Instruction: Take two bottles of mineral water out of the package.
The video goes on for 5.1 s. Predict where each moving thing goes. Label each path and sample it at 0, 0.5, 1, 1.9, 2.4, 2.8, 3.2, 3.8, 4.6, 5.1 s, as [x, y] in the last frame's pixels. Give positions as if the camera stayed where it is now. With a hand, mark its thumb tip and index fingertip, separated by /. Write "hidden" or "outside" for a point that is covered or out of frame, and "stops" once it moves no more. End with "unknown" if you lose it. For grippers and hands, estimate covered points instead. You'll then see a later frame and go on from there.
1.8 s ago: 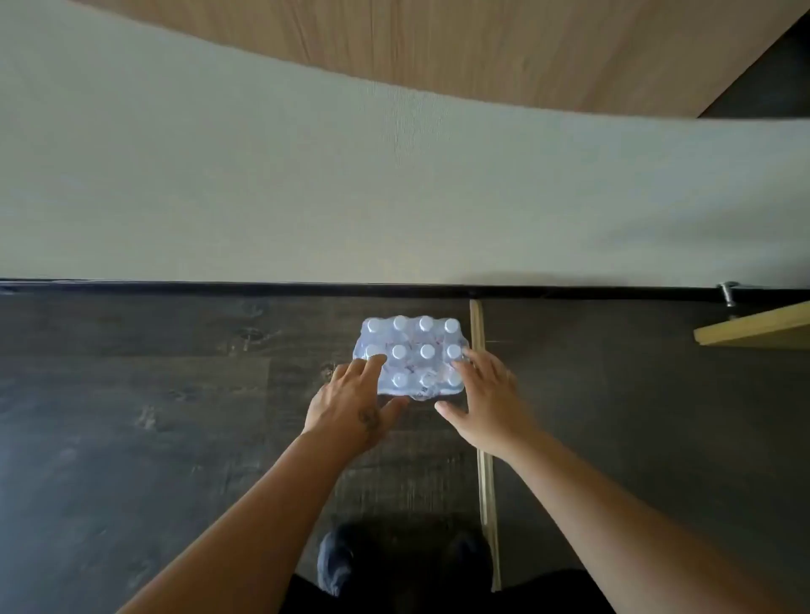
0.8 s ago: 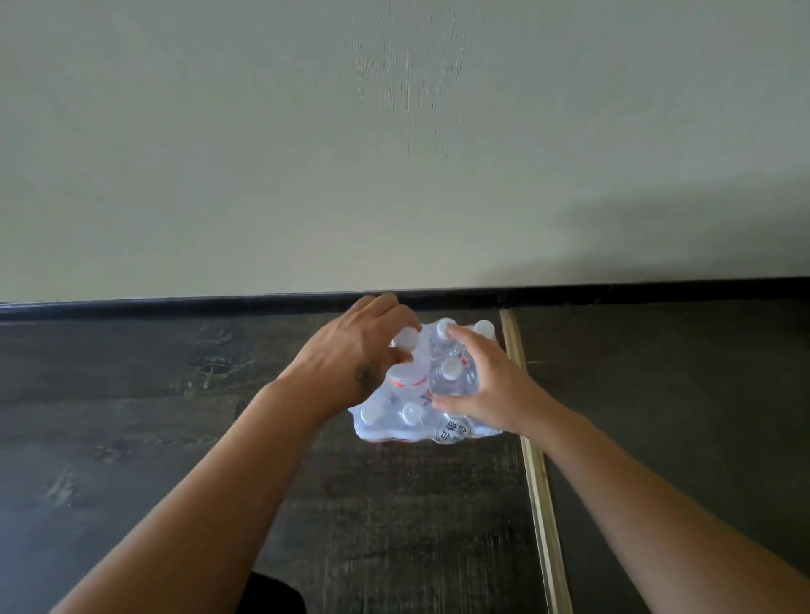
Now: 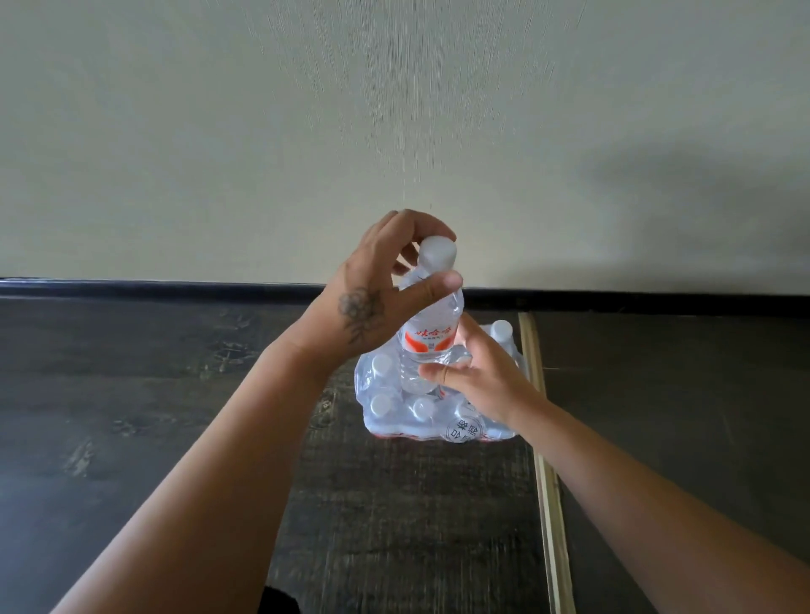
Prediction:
clear water bottle with red and white label: [432, 317] [445, 246] [448, 264] [402, 218] [410, 218] [403, 215] [429, 222] [422, 227] [397, 246] hidden
clear water bottle with red and white label: [463, 373] [463, 373] [463, 373] [474, 296] [464, 285] [463, 280] [483, 284] [476, 262] [475, 269] [497, 142]
left hand: [451, 275]/[439, 247] [436, 347]/[421, 290] [431, 345]/[419, 291] [409, 310]/[395, 256] [421, 305]/[413, 251] [421, 301]/[406, 251] [443, 309]/[423, 261] [420, 304]/[416, 272] [408, 311]/[395, 290] unknown
right hand: [419, 364]/[431, 318] [427, 301]/[430, 278] [460, 341]/[465, 350] [491, 236]/[504, 240] [465, 246]/[474, 232] [443, 304]/[463, 238] [448, 342]/[459, 306] [450, 335]/[450, 290] [457, 327]/[451, 294] unknown

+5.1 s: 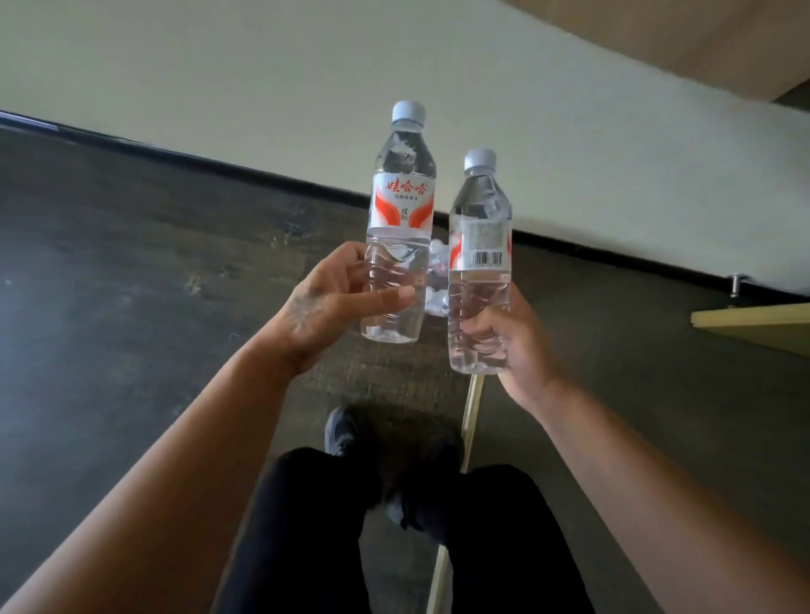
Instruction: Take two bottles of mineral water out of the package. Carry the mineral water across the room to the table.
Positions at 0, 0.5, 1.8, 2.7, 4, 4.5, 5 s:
clear water bottle with red and white label: [400, 224] [340, 5] hidden hidden hidden hidden hidden
clear water bottle with red and white label: [480, 263] [769, 90] hidden hidden hidden hidden hidden
right hand: [463, 330]/[455, 289] [771, 408]/[592, 218] unknown

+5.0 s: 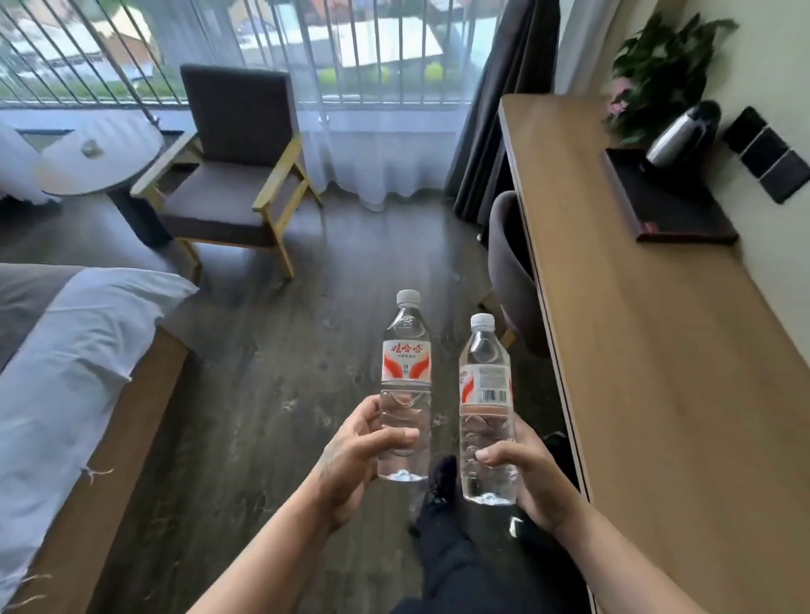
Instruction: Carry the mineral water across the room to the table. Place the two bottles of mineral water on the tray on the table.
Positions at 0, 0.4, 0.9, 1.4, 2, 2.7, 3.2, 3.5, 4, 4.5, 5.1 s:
clear water bottle with red and white label: [405, 386] [401, 204] [414, 100] [498, 64] [584, 68] [615, 94] [653, 126] [705, 153] [725, 189] [728, 194] [719, 200]
clear water bottle with red and white label: [486, 410] [465, 211] [456, 114] [527, 85] [595, 85] [615, 110] [654, 140] [711, 165] [740, 202] [742, 213] [738, 213]
left hand: [415, 440]/[408, 407] [412, 232]/[405, 230] [415, 115]/[413, 121] [488, 76]/[492, 82] [562, 73]/[574, 84] [586, 91]/[602, 108] [620, 127]/[642, 138] [665, 162]/[692, 160] [699, 196]/[718, 190] [708, 198]/[727, 193] [695, 207]/[724, 197]
right hand: [477, 461]/[465, 410] [462, 231]/[453, 226] [446, 124]/[445, 127] [513, 93]/[515, 96] [572, 85]/[583, 95] [589, 104]/[606, 114] [627, 129]/[653, 147] [669, 169]/[702, 169] [700, 206]/[732, 209] [705, 216]/[738, 218] [701, 218]/[739, 218]

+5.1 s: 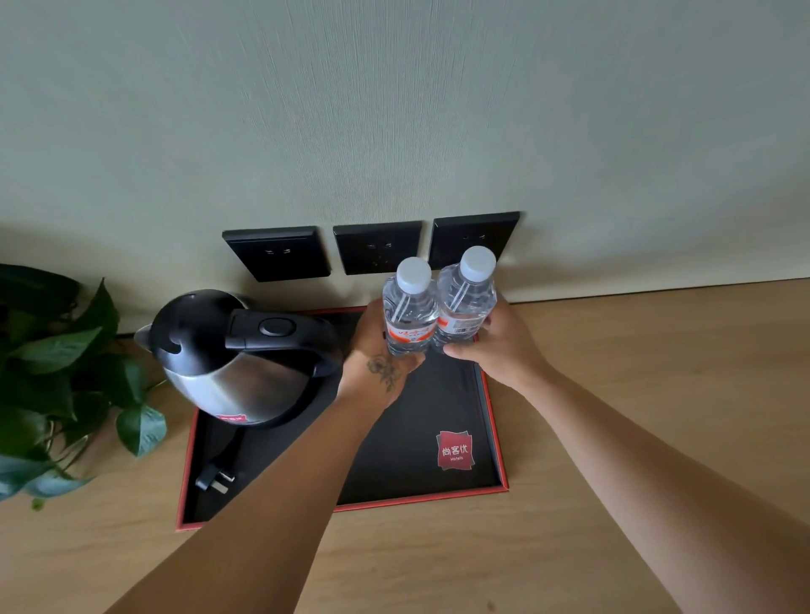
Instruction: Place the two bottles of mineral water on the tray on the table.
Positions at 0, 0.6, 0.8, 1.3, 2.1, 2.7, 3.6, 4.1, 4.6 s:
clear water bottle with red and white label: [462, 306] [465, 317] [461, 321] [455, 325] [461, 326] [462, 343] [466, 326] [470, 320] [466, 315]
left hand: [418, 359]/[403, 307] [424, 351]/[418, 348] [424, 290]/[430, 238] [405, 277]/[416, 255] [425, 285]/[432, 261] [426, 294]/[433, 268] [419, 294]/[426, 259] stops
right hand: [447, 356]/[455, 299] [461, 259]/[487, 237] [454, 260]/[493, 245] [458, 268]/[483, 254] [462, 277]/[480, 245] [511, 287]/[479, 277] [490, 275]/[501, 256] [485, 271]/[502, 256] [479, 266]/[493, 247]

